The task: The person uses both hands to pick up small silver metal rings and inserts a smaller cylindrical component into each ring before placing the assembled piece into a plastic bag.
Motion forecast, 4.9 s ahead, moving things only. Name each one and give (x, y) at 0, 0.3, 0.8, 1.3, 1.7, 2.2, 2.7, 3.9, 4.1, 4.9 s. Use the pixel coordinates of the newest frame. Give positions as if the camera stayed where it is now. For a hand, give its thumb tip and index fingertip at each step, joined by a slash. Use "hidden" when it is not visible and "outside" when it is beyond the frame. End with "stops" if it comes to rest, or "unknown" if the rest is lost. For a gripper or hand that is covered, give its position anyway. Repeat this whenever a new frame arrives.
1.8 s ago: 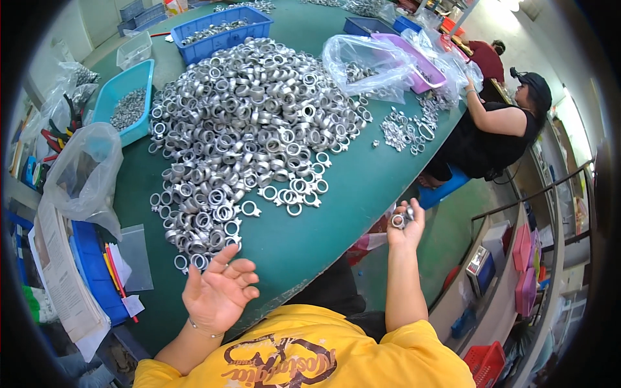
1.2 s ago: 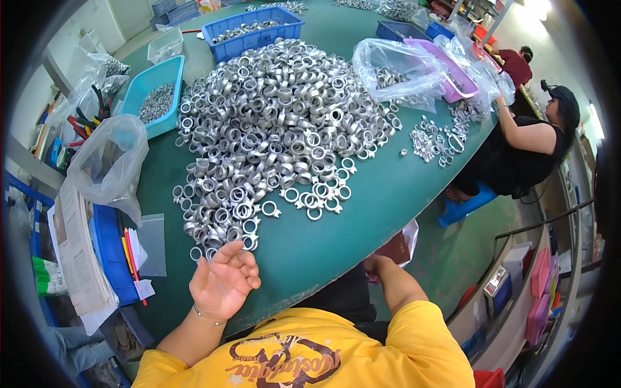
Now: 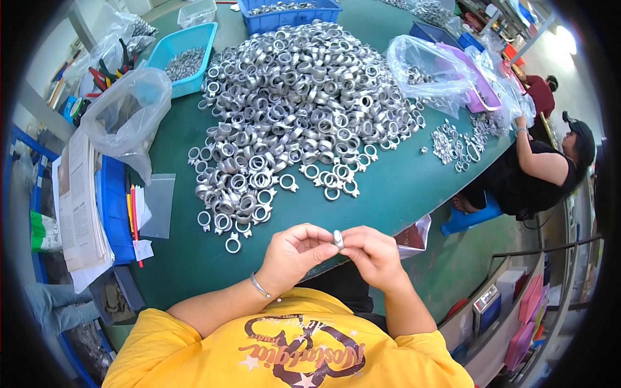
silver metal ring: (338, 239) (340, 242) (343, 243) (327, 250) hidden hidden hidden hidden hidden hidden
silver metal ring: (350, 187) (350, 187) (350, 187) (350, 187) (351, 207) (337, 234) (339, 236) hidden hidden hidden
silver metal ring: (332, 192) (332, 192) (332, 192) (332, 192) (332, 192) (332, 192) (332, 192) (335, 203) (332, 222) (334, 228)
left hand: (332, 246)/(332, 237) (333, 253)/(334, 246) (332, 250)/(332, 245) (322, 233)/(336, 232) (327, 237)/(332, 231) (335, 250)/(335, 243) (331, 246)/(333, 240) (320, 227)/(322, 222) (328, 234)/(328, 228) (329, 239)/(328, 231)
right hand: (345, 248)/(343, 242) (344, 248)/(342, 241) (350, 250)/(361, 232) (349, 233)/(352, 225) (351, 218)/(355, 212) (344, 242)/(351, 222) (340, 247)/(356, 230) (336, 214)/(338, 208) (337, 227)/(334, 223) (337, 237)/(337, 217)

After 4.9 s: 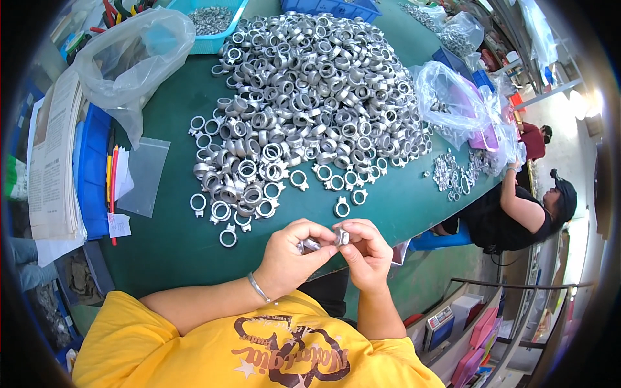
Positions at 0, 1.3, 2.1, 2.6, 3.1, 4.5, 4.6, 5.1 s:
silver metal ring: (342, 208) (334, 232) (349, 236) hidden hidden hidden hidden hidden
silver metal ring: (359, 197) (359, 197) (359, 197) (359, 196) (343, 232) hidden hidden hidden
silver metal ring: hidden (352, 178) (352, 178) (352, 178) (352, 178) (352, 178) (353, 180) (353, 203)
left hand: (334, 247)/(334, 239) (327, 237)/(330, 234) (328, 242)/(330, 235) (318, 227)/(330, 232) (329, 239)/(334, 238) (320, 227)/(335, 230) (318, 224)/(334, 227) (306, 212)/(333, 220)
right hand: (341, 246)/(347, 227) (334, 244)/(338, 239) (351, 249)/(363, 234) (361, 207)/(364, 203) (346, 243)/(348, 235) (355, 214)/(357, 210) (357, 193)/(358, 188) (360, 216)/(359, 206)

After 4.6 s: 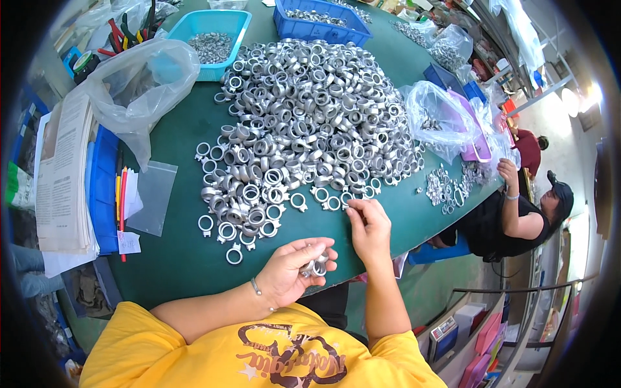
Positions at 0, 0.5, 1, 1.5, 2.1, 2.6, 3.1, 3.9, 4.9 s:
silver metal ring: (347, 200) (348, 221) (335, 246) (335, 248) (336, 246) (341, 248) hidden hidden hidden
silver metal ring: (333, 204) (333, 204) (333, 204) (333, 204) (333, 204) (333, 204) (332, 203) (329, 239) (343, 248)
handful of silver rings: (314, 266) (311, 258) (308, 260) (308, 258) (308, 259) (306, 257) (312, 252) (306, 258) (310, 264)
left hand: (316, 241)/(331, 243) (304, 230)/(330, 237) (326, 252)/(328, 251) (329, 257)/(330, 253) (330, 262)/(330, 254) (327, 255)/(329, 249) (314, 240)/(320, 230) (323, 251)/(325, 244) (321, 249)/(326, 248)
right hand: (352, 211)/(353, 206) (355, 232)/(354, 223) (339, 256)/(341, 250) (336, 257)/(341, 251) (350, 244)/(343, 235) (342, 259)/(357, 243) (341, 212)/(340, 205) (334, 247)/(332, 244) (344, 259)/(359, 245)

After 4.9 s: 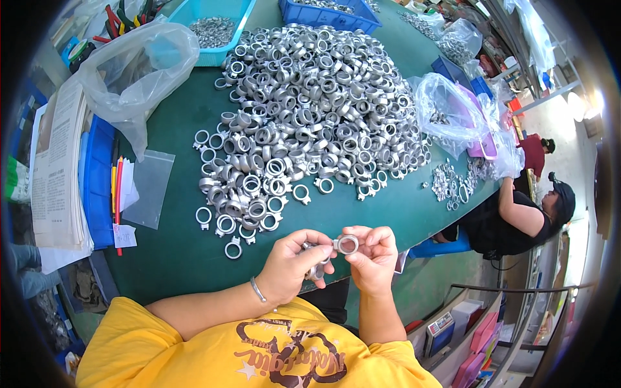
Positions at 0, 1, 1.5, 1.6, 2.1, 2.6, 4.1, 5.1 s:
silver metal ring: (325, 185) (333, 224) (332, 233) (332, 234) (333, 237) (333, 240) hidden hidden
silver metal ring: (301, 192) (301, 192) (301, 192) (301, 192) (301, 192) (301, 192) (301, 192) (312, 237)
handful of silver rings: (312, 260) (305, 250) (306, 250) (306, 250) (307, 254) (307, 255) (307, 256) (290, 243)
left hand: (324, 244)/(330, 243) (319, 236)/(321, 232) (325, 244)/(327, 236) (327, 244)/(327, 236) (327, 243)/(328, 241) (326, 244)/(328, 244) (322, 238)/(323, 242) (312, 254)/(313, 230)
right hand: (348, 256)/(364, 242) (337, 235)/(335, 229) (337, 242)/(337, 239) (338, 243)/(337, 239) (336, 246)/(339, 243) (338, 252)/(339, 248) (359, 172)/(357, 170) (337, 237)/(339, 230)

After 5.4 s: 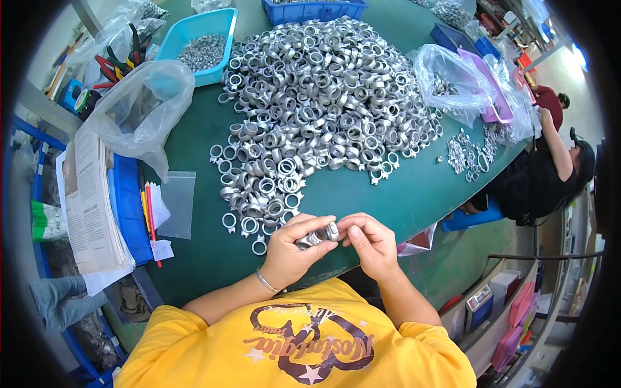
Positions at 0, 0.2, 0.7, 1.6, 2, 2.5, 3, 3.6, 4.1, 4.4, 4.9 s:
silver metal ring: (332, 231) (333, 233) (337, 244) (344, 226) (337, 230) hidden hidden hidden hidden hidden hidden
silver metal ring: hidden hidden hidden hidden hidden hidden (331, 212) (334, 226) stops
handful of silver rings: (311, 238) (311, 240) (314, 248) (310, 246) (311, 246) (328, 263) (315, 243) (308, 236) stops
left hand: (331, 246)/(333, 220) (331, 246)/(334, 222) (330, 247)/(339, 228) (326, 233)/(330, 229) (326, 232)/(332, 229) (336, 245)/(344, 246) (331, 234)/(332, 232) (328, 235)/(330, 232) (330, 240)/(331, 236) stops
right hand: (350, 229)/(341, 228) (347, 231)/(339, 232) (344, 234)/(338, 240) (349, 237)/(366, 220) (340, 237)/(347, 228) (323, 203)/(320, 199) (336, 224)/(338, 215) (337, 235)/(338, 227) (339, 241)/(340, 228) (341, 241)/(342, 230) (339, 236)/(341, 230)

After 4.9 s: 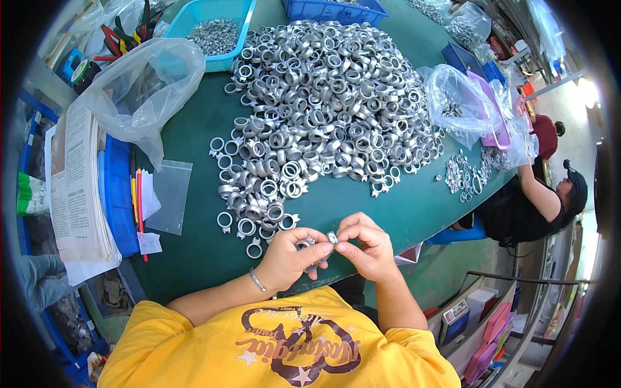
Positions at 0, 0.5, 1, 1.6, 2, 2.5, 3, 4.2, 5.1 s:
silver metal ring: (332, 238) (333, 237) (338, 241) (337, 241) (455, 115) hidden hidden hidden hidden
handful of silver rings: (308, 246) (311, 251) (304, 244) (303, 244) (304, 245) (341, 231) (427, 255) hidden hidden
left hand: (328, 246)/(330, 246) (328, 244)/(330, 248) (328, 243)/(326, 243) (326, 246)/(323, 242) (318, 235)/(315, 235) (355, 230)/(353, 223) (338, 243)/(340, 242) (305, 208)/(298, 188) (319, 239)/(323, 226)
right hand: (337, 245)/(339, 240) (342, 241)/(338, 235) (348, 236)/(339, 233) (339, 240)/(334, 234) (461, 118)/(456, 115) (356, 208)/(336, 199) (438, 247)/(435, 241) (395, 230)/(398, 226) (334, 246)/(332, 241)

